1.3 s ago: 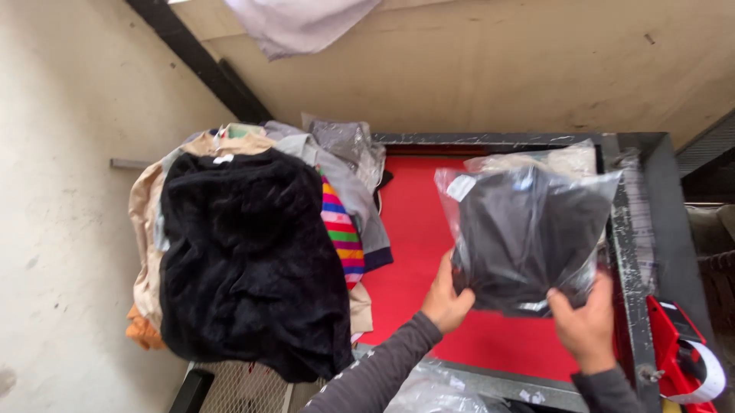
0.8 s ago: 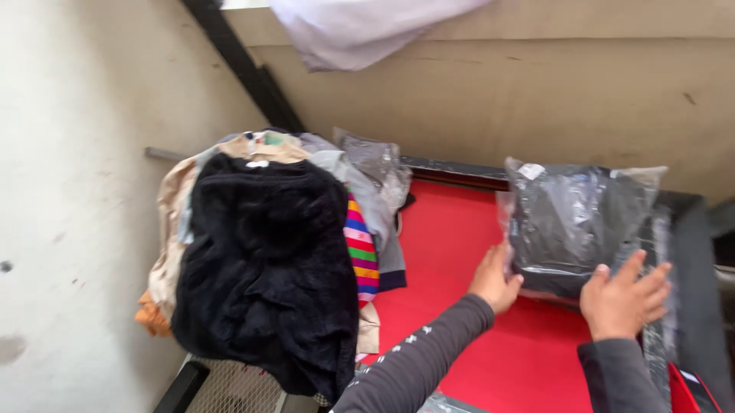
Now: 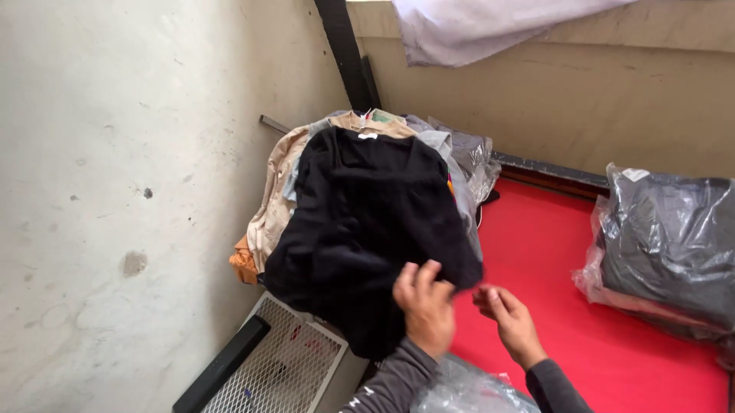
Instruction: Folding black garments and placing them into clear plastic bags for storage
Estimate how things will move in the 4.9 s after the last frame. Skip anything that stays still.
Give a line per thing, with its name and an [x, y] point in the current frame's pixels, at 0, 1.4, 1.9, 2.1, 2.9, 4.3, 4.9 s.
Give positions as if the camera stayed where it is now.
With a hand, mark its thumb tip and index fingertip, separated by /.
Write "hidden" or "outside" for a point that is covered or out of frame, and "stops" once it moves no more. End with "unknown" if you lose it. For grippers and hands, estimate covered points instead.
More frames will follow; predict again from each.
black velvet garment: [373, 247] [533, 319] [538, 332] [549, 331] [554, 300] [542, 306] [557, 320]
left hand: [447, 298]/[450, 288] [442, 248]/[427, 245] [413, 254]/[395, 253] [426, 258]/[408, 247] [450, 324]/[438, 326] [400, 273]/[393, 271] [444, 291]/[426, 275]
right hand: [493, 293]/[479, 289] outside/[638, 408] [662, 408]/[654, 401] [651, 389]/[672, 409] [485, 347]/[497, 373] [607, 379]/[607, 347] [593, 381]/[591, 340]

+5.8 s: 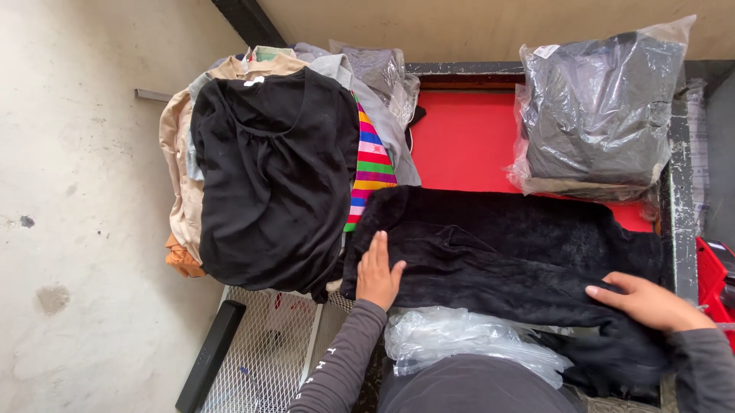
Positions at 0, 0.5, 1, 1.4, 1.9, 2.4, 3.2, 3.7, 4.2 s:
black velvet garment: [505, 255] [506, 252] [509, 251] [519, 246] [519, 233] [538, 240] [550, 246] [516, 238] [518, 242]
left hand: [403, 262]/[382, 234] [407, 285]/[408, 284] [369, 300]/[390, 277] [389, 251]/[397, 237] [395, 219]/[378, 204] [457, 208]/[457, 205] [434, 249]/[431, 225] [377, 233]/[361, 223] [377, 236]/[370, 225]
right hand: [588, 290]/[595, 293] [551, 298]/[574, 287] [604, 315]/[591, 296] [579, 296]/[584, 282] [543, 255]/[548, 233] [479, 269]/[471, 250] [482, 248]/[471, 228] [532, 243]/[542, 230] [555, 243]/[563, 231]

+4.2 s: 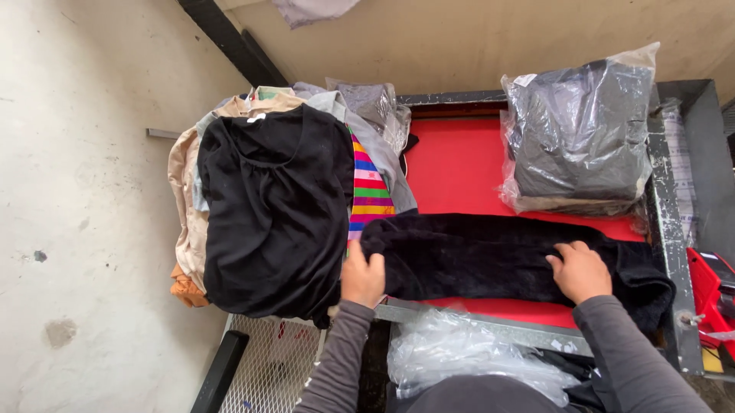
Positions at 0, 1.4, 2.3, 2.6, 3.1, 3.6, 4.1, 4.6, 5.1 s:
black velvet garment: [511, 258] [452, 244] [480, 264] [456, 257] [516, 259] [476, 251] [472, 252] [472, 258] [481, 258]
left hand: [373, 256]/[367, 246] [315, 212]/[307, 216] [392, 244]/[387, 245] [374, 220]/[370, 219] [463, 230]/[466, 217] [469, 267]/[445, 271] [450, 263]/[438, 260] [451, 265]/[438, 262] [475, 291]/[456, 264]
right hand: [549, 259]/[556, 247] [569, 278]/[586, 286] [488, 284]/[510, 257] [463, 286]/[465, 264] [542, 292]/[564, 261] [520, 261]/[526, 229] [520, 256]/[526, 255] [498, 281]/[511, 268] [511, 287]/[523, 275]

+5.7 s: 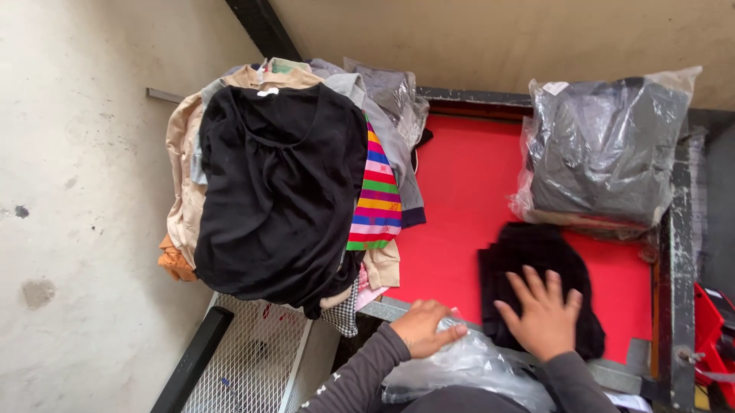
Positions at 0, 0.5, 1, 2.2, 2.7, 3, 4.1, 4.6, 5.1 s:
black velvet garment: [540, 287] [623, 321] stops
large clear plastic bag: [459, 350] [461, 339] [497, 296] [515, 293] [555, 276] [514, 192] [499, 245] [504, 271] [505, 279]
left hand: [464, 329]/[454, 314] [471, 303]/[471, 292] [451, 310]/[440, 285] [456, 371]/[459, 355] [455, 400]/[472, 383] [457, 391]/[459, 383] [425, 262]/[421, 265] [463, 316]/[458, 277] [452, 269]/[440, 260]
right hand: [498, 307]/[511, 274] [462, 313]/[461, 291] [529, 248]/[531, 252] [488, 275]/[487, 262] [501, 251]/[507, 246] [565, 184]/[581, 194] [489, 309]/[497, 285] [480, 349]/[502, 278] [467, 344]/[453, 323]

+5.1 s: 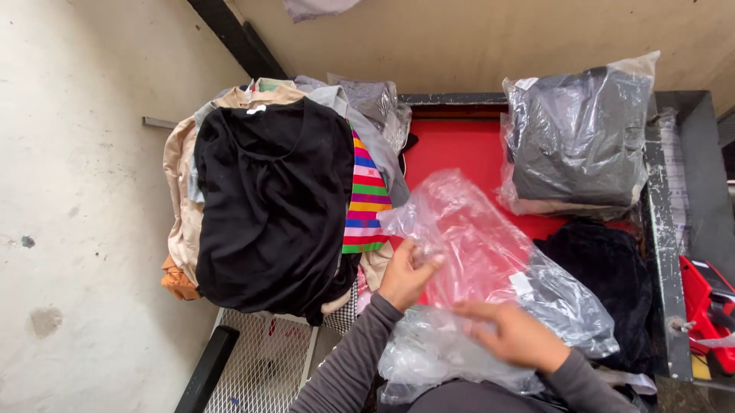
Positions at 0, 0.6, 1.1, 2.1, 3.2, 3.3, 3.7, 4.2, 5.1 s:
large clear plastic bag: [494, 262] [476, 203] [477, 275] [547, 326] [503, 361] [496, 358] [436, 279] [471, 295] [543, 259]
clear plastic bag with printed label: hidden hidden hidden hidden [494, 318] [495, 317] [418, 245] [452, 268] [408, 257]
left hand: [443, 257]/[431, 250] [414, 240]/[425, 232] [399, 289]/[396, 279] [463, 344]/[470, 340] [482, 340]/[492, 336] [480, 340]/[493, 336] [422, 282]/[395, 235] [456, 271]/[459, 256] [389, 246]/[392, 254]
right hand: [465, 329]/[450, 311] [526, 196]/[527, 188] [544, 312]/[563, 312] [539, 347]/[532, 340] [537, 371]/[546, 354] [521, 372]/[518, 347] [500, 370]/[500, 376] [492, 325]/[520, 267] [630, 245]/[618, 239]

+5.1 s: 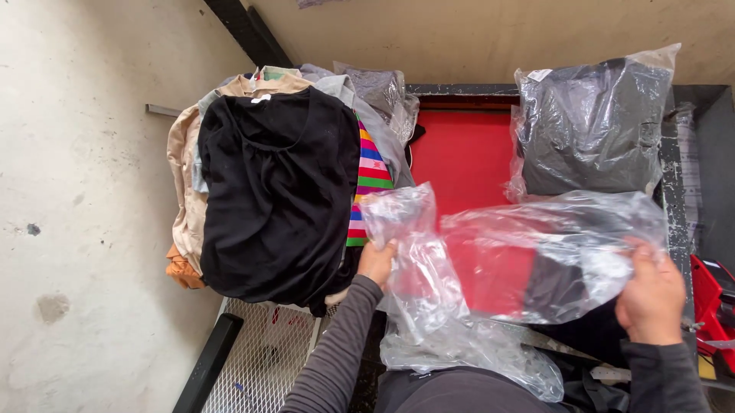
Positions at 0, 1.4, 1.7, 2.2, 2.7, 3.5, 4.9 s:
clear plastic bag with printed label: [413, 252] [477, 250] [463, 261] [484, 250] [493, 257] [488, 258] [476, 251]
left hand: [394, 241]/[398, 249] [447, 278]/[458, 288] [434, 257]/[443, 262] [415, 211]/[421, 199] [438, 261]/[432, 267] [438, 244]/[433, 231] [429, 272]/[402, 242]
right hand: [642, 247]/[630, 240] [445, 319]/[452, 280] [518, 262]/[549, 239] [548, 231]/[545, 231] [561, 226]/[563, 227] [552, 207]/[554, 209] [564, 252]/[575, 248]

